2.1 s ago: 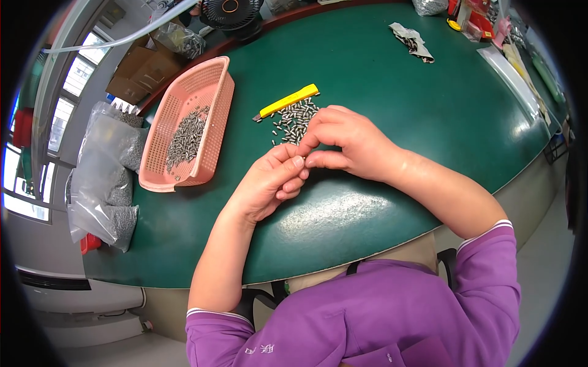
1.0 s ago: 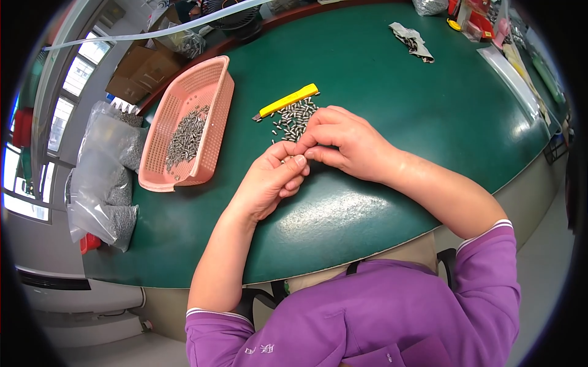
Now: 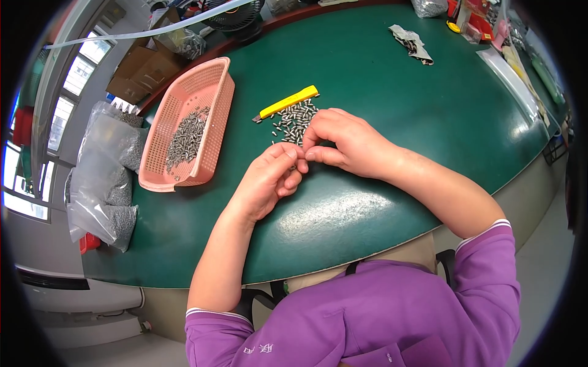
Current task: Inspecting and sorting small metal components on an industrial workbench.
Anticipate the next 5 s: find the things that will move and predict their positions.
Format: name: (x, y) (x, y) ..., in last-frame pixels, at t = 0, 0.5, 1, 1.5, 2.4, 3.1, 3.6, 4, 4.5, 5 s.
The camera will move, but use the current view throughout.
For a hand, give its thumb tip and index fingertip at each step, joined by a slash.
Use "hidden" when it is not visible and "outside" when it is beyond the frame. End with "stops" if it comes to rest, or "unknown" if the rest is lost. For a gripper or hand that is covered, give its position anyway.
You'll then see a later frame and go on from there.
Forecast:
handful of small metal pins: (292, 167) (289, 165) (284, 160) (285, 159) (288, 155) (284, 160) (285, 162) (286, 163) (280, 165) (276, 160)
left hand: (292, 148)/(300, 154) (289, 151)/(297, 159) (279, 141)/(293, 147) (297, 152)/(301, 151) (296, 151)/(299, 148) (280, 143)/(295, 148) (297, 152)/(302, 157) (281, 145)/(295, 153) (279, 140)/(289, 147) (293, 150)/(300, 154)
right hand: (313, 156)/(315, 147) (316, 141)/(310, 133) (320, 149)/(319, 143) (310, 143)/(303, 138) (310, 145)/(308, 139) (317, 156)/(311, 148) (309, 155)/(307, 147) (314, 147)/(310, 139) (316, 161)/(315, 154) (311, 150)/(307, 144)

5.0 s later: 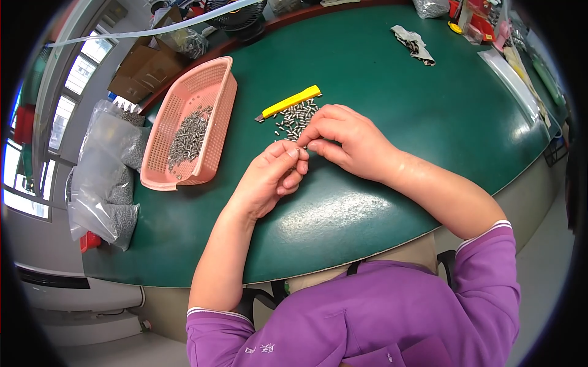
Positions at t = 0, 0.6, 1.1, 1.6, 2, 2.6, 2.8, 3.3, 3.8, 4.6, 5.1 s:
handful of small metal pins: (279, 159) (274, 154) (279, 158) (283, 163) (289, 162) (280, 160) (276, 156) (277, 161) (275, 161) (289, 160) (290, 164)
left hand: (296, 149)/(302, 154) (265, 133)/(284, 141) (300, 152)/(306, 159) (284, 145)/(296, 153) (289, 144)/(300, 149) (280, 142)/(291, 151) (271, 136)/(286, 147) (277, 138)/(286, 145) (278, 139)/(285, 143) (303, 154)/(308, 156) (289, 145)/(303, 152)
right hand: (313, 150)/(310, 143) (319, 168)/(311, 165) (314, 160)/(315, 149) (318, 170)/(315, 162) (317, 154)/(316, 145) (315, 157)/(309, 150) (312, 176)/(308, 169) (315, 178)/(314, 173) (315, 184)/(309, 180) (314, 154)/(307, 146) (318, 141)/(313, 134)

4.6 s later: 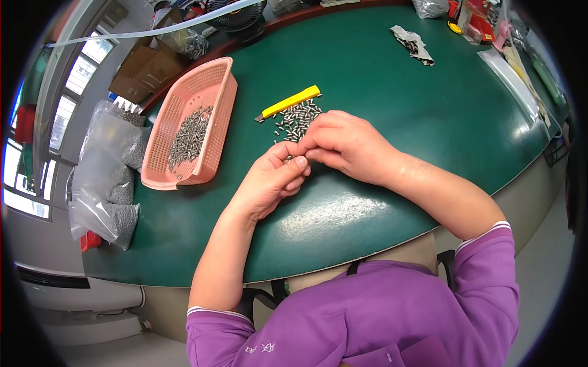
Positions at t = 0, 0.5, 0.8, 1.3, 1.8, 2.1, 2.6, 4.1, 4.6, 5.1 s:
handful of small metal pins: (288, 160) (290, 164) (234, 144) (164, 122) hidden hidden hidden hidden hidden hidden
small bunch of metal pins: hidden hidden hidden hidden hidden hidden hidden (303, 155) (290, 152) (289, 151)
left hand: (302, 154)/(307, 156) (289, 145)/(303, 152) (290, 146)/(291, 149) (158, 103)/(170, 100) (197, 132)/(183, 115) (237, 145)/(225, 126) (238, 152)/(236, 133) (296, 151)/(303, 155) (285, 148)/(300, 156) (284, 148)/(296, 153)
right hand: (313, 154)/(306, 146) (318, 140)/(312, 134) (318, 136)/(313, 131) (317, 132)/(311, 127) (324, 109)/(319, 104) (332, 98)/(326, 93) (327, 106)/(321, 98) (310, 153)/(304, 143) (327, 114)/(320, 107) (332, 121)/(331, 115)

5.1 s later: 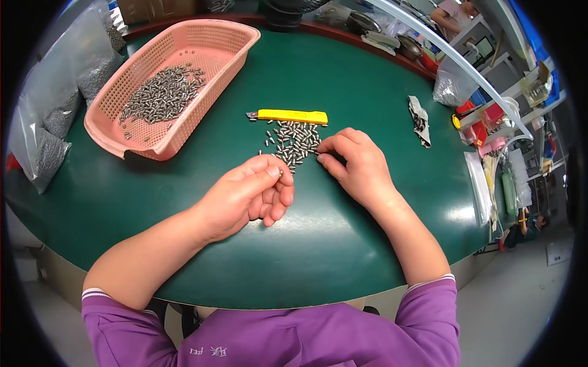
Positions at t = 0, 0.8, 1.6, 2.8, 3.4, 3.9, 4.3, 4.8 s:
small bunch of metal pins: (280, 173) (296, 185) (277, 181) (286, 188) (258, 188) stops
left hand: (277, 168)/(287, 180) (291, 184)/(295, 186) (276, 169)/(285, 181) (280, 182)/(283, 186) (254, 161)/(262, 176) (262, 168)/(264, 176) (255, 162)/(260, 175) (253, 161)/(261, 176)
right hand: (326, 157)/(329, 151) (309, 179)/(307, 171) (348, 148)/(349, 143) (298, 183)/(294, 175) (302, 165)/(303, 159) stops

